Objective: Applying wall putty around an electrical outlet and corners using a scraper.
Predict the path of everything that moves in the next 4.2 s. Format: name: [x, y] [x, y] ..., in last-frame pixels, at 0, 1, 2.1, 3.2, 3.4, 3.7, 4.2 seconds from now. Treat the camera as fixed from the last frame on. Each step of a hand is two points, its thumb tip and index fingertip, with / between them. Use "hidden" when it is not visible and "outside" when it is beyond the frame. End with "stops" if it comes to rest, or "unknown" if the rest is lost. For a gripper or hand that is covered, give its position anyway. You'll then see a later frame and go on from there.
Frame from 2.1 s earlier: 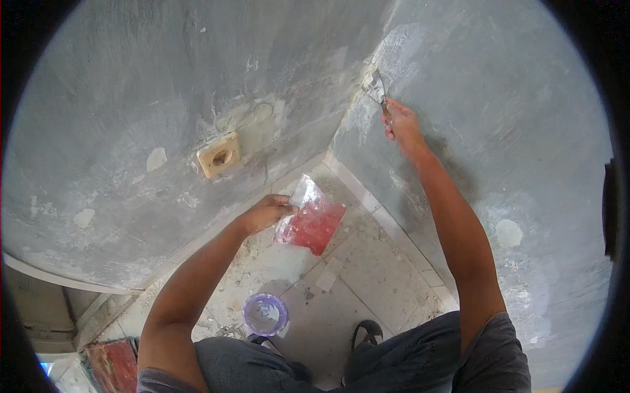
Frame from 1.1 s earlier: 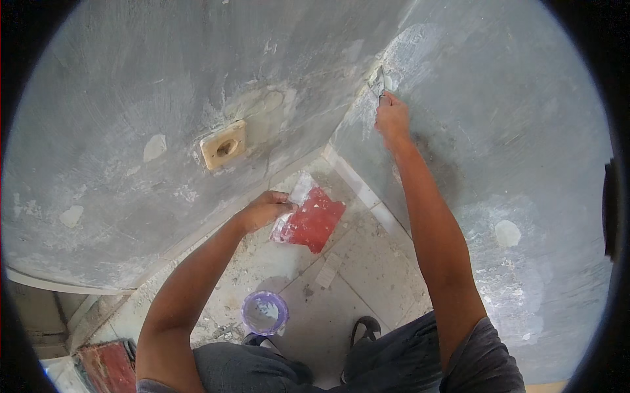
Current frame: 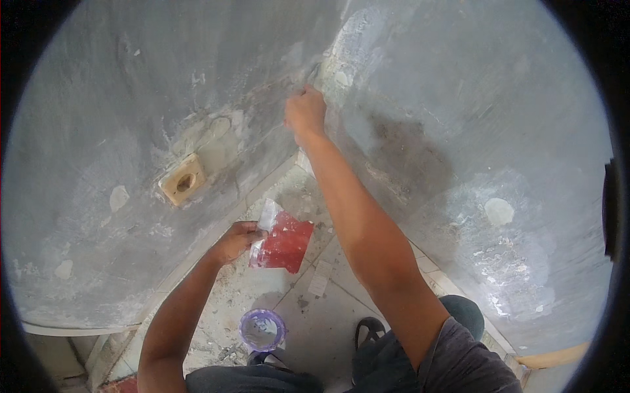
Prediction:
metal putty knife with wooden handle: [311, 79] [341, 83] [338, 78] [337, 90] [337, 79] [330, 77] [336, 90]
right hand: [298, 95]/[304, 85] [347, 95]/[343, 88] [344, 89]/[342, 84] [326, 104]/[329, 95] [333, 96]/[333, 88] [326, 91]/[325, 84] [338, 102]/[335, 96]

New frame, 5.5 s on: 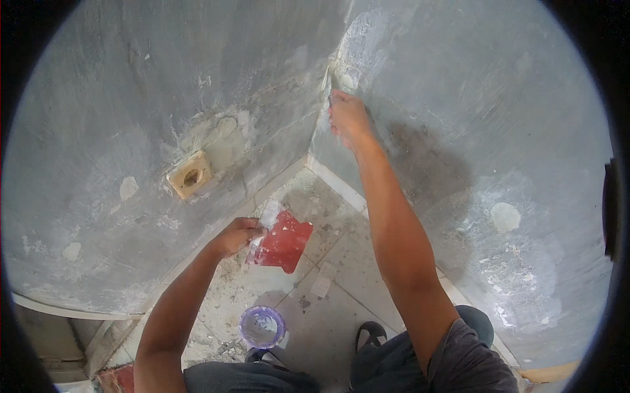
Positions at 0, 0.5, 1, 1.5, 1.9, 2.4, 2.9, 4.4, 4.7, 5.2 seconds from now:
red plastic scraper: [281, 239] [284, 239] [272, 240] [280, 234] [293, 222] [269, 205] [267, 225] [244, 206] [248, 218] [250, 206]
metal putty knife with wooden handle: [331, 89] [315, 97] [311, 157] [306, 188] [322, 183] [316, 176] [322, 174] [294, 147] [299, 160] [309, 163]
left hand: [265, 232]/[266, 234] [266, 232]/[267, 234] [260, 227]/[263, 227] [266, 216]/[268, 218] [259, 201]/[271, 211] [273, 220]/[277, 215] [265, 239]/[266, 230] [238, 201]/[243, 198] [238, 209]/[243, 206] [238, 201]/[244, 197]
right hand: [332, 97]/[331, 92] [318, 110]/[316, 103] [331, 169]/[319, 166] [308, 208]/[306, 203] [318, 201]/[319, 193] [305, 196]/[309, 190] [317, 193]/[316, 188] [309, 166]/[292, 166] [305, 175]/[287, 173] [317, 184]/[302, 180]

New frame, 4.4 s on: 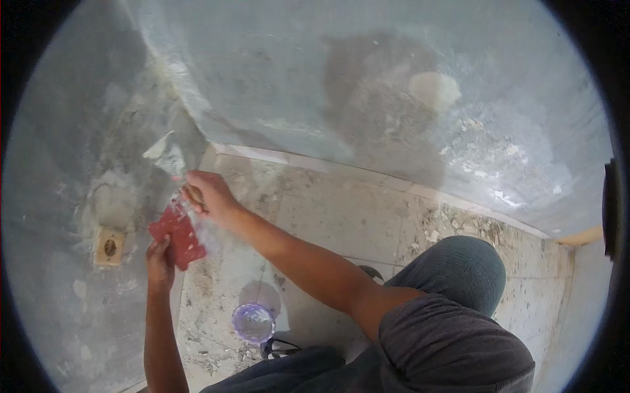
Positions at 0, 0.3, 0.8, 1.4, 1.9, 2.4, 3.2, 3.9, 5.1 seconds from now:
red plastic scraper: [181, 233] [191, 240] [184, 231] [189, 233] [164, 214] [145, 208] [115, 197] [113, 192] [160, 205]
metal putty knife with wooden handle: [174, 165] [190, 169] [200, 166] [220, 177] [206, 164] [186, 179] [208, 166] [184, 194] [203, 173]
left hand: [173, 233]/[178, 226] [177, 239]/[183, 232] [172, 233]/[177, 225] [177, 236]/[180, 229] [155, 220]/[158, 210] [131, 212]/[131, 198] [114, 205]/[107, 198] [118, 206]/[111, 198] [156, 224]/[153, 212]
right hand: [197, 171]/[185, 180] [202, 179]/[189, 187] [216, 181]/[206, 183] [232, 188]/[224, 187] [219, 187]/[208, 167] [215, 179]/[181, 173] [221, 170]/[211, 171] [197, 198]/[193, 197] [214, 170]/[212, 167]

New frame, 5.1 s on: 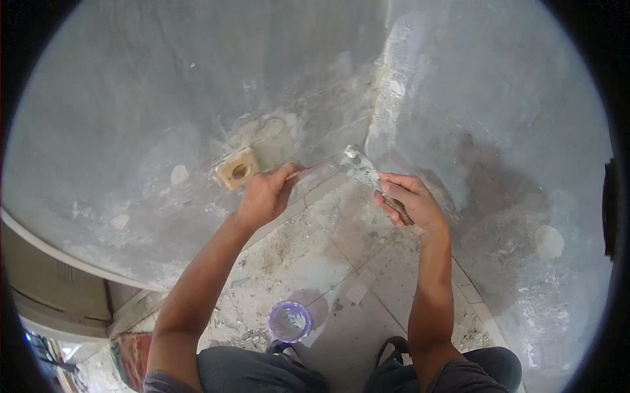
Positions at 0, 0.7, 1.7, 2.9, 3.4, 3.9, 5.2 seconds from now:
red plastic scraper: [309, 171] [241, 313] [265, 299] [174, 371] [208, 380] [223, 361] [216, 360]
metal putty knife with wooden handle: [368, 177] [386, 160] [361, 175] [228, 258] [226, 268] [213, 292] [192, 277]
left hand: [292, 182]/[299, 170] [237, 317]/[225, 305] [274, 313]/[272, 309] [177, 372]/[176, 365] [203, 384]/[203, 376] [218, 364]/[219, 356] [211, 365]/[211, 357]
right hand: [384, 183]/[374, 177] [400, 175]/[385, 165] [376, 183]/[362, 176] [249, 260]/[240, 249] [243, 270]/[235, 259] [226, 291]/[216, 283] [197, 275]/[199, 272]

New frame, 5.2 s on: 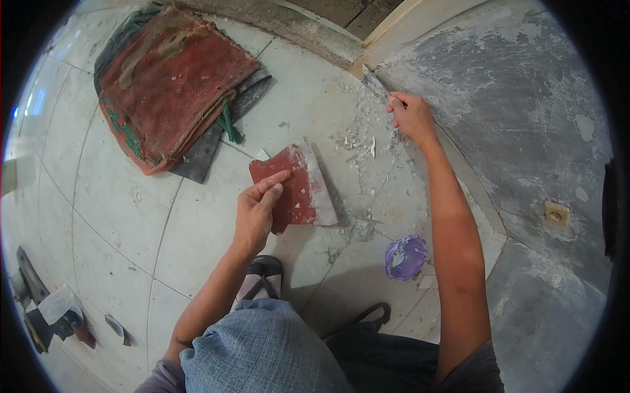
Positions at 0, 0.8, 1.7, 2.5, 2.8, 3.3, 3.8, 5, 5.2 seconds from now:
red plastic scraper: [294, 189] [293, 186] [298, 186] [294, 188] [294, 189] [292, 187] [294, 190] [287, 181] [280, 180]
metal putty knife with wooden handle: [379, 88] [397, 106] [407, 131] [377, 109] [372, 106] [349, 97] [359, 107] [328, 155] [352, 150]
left hand: [279, 186]/[290, 176] [277, 184]/[286, 173] [279, 186]/[288, 173] [275, 188]/[284, 174] [275, 191]/[285, 178] [273, 188]/[282, 175] [275, 190]/[285, 176] [267, 176]/[252, 143] [265, 178]/[256, 146]
right hand: [392, 100]/[389, 96] [405, 121]/[404, 114] [420, 146]/[420, 133] [391, 121]/[389, 111] [384, 120]/[382, 110] [368, 112]/[365, 103] [379, 117]/[377, 107] [354, 188]/[341, 160] [371, 185]/[358, 158]

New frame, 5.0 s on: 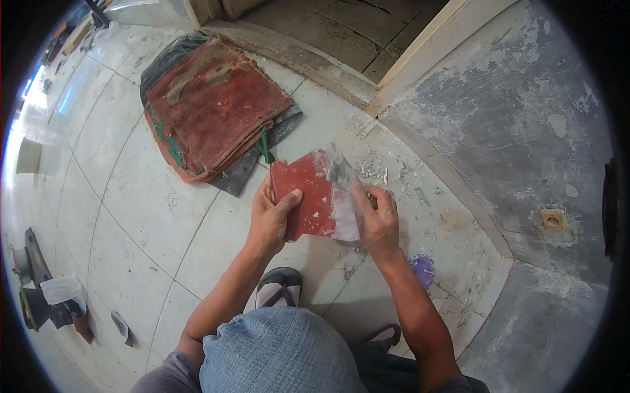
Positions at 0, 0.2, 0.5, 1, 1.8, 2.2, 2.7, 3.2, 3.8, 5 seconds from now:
red plastic scraper: [313, 196] [308, 194] [298, 181] [301, 183] [309, 176] [295, 176] [294, 182] [293, 184] [291, 182] [286, 188]
metal putty knife with wooden handle: [348, 178] [366, 175] [376, 173] [349, 188] [381, 169] [387, 152] [389, 131] [395, 119] [418, 150] [393, 130]
left hand: [298, 189]/[286, 164] [296, 190]/[289, 166] [287, 184]/[279, 161] [290, 190]/[279, 168] [276, 194]/[296, 180] [276, 191]/[280, 171] [280, 191]/[277, 167] [281, 193]/[277, 169] [277, 187]/[271, 167] [273, 193]/[267, 170]
right hand: [368, 207]/[358, 181] [383, 205]/[372, 181] [385, 203]/[385, 179] [364, 212]/[363, 188] [389, 187]/[386, 168] [390, 153]/[393, 146] [396, 128]/[397, 128] [404, 108]/[404, 112] [422, 147]/[419, 144] [402, 149]/[404, 140]

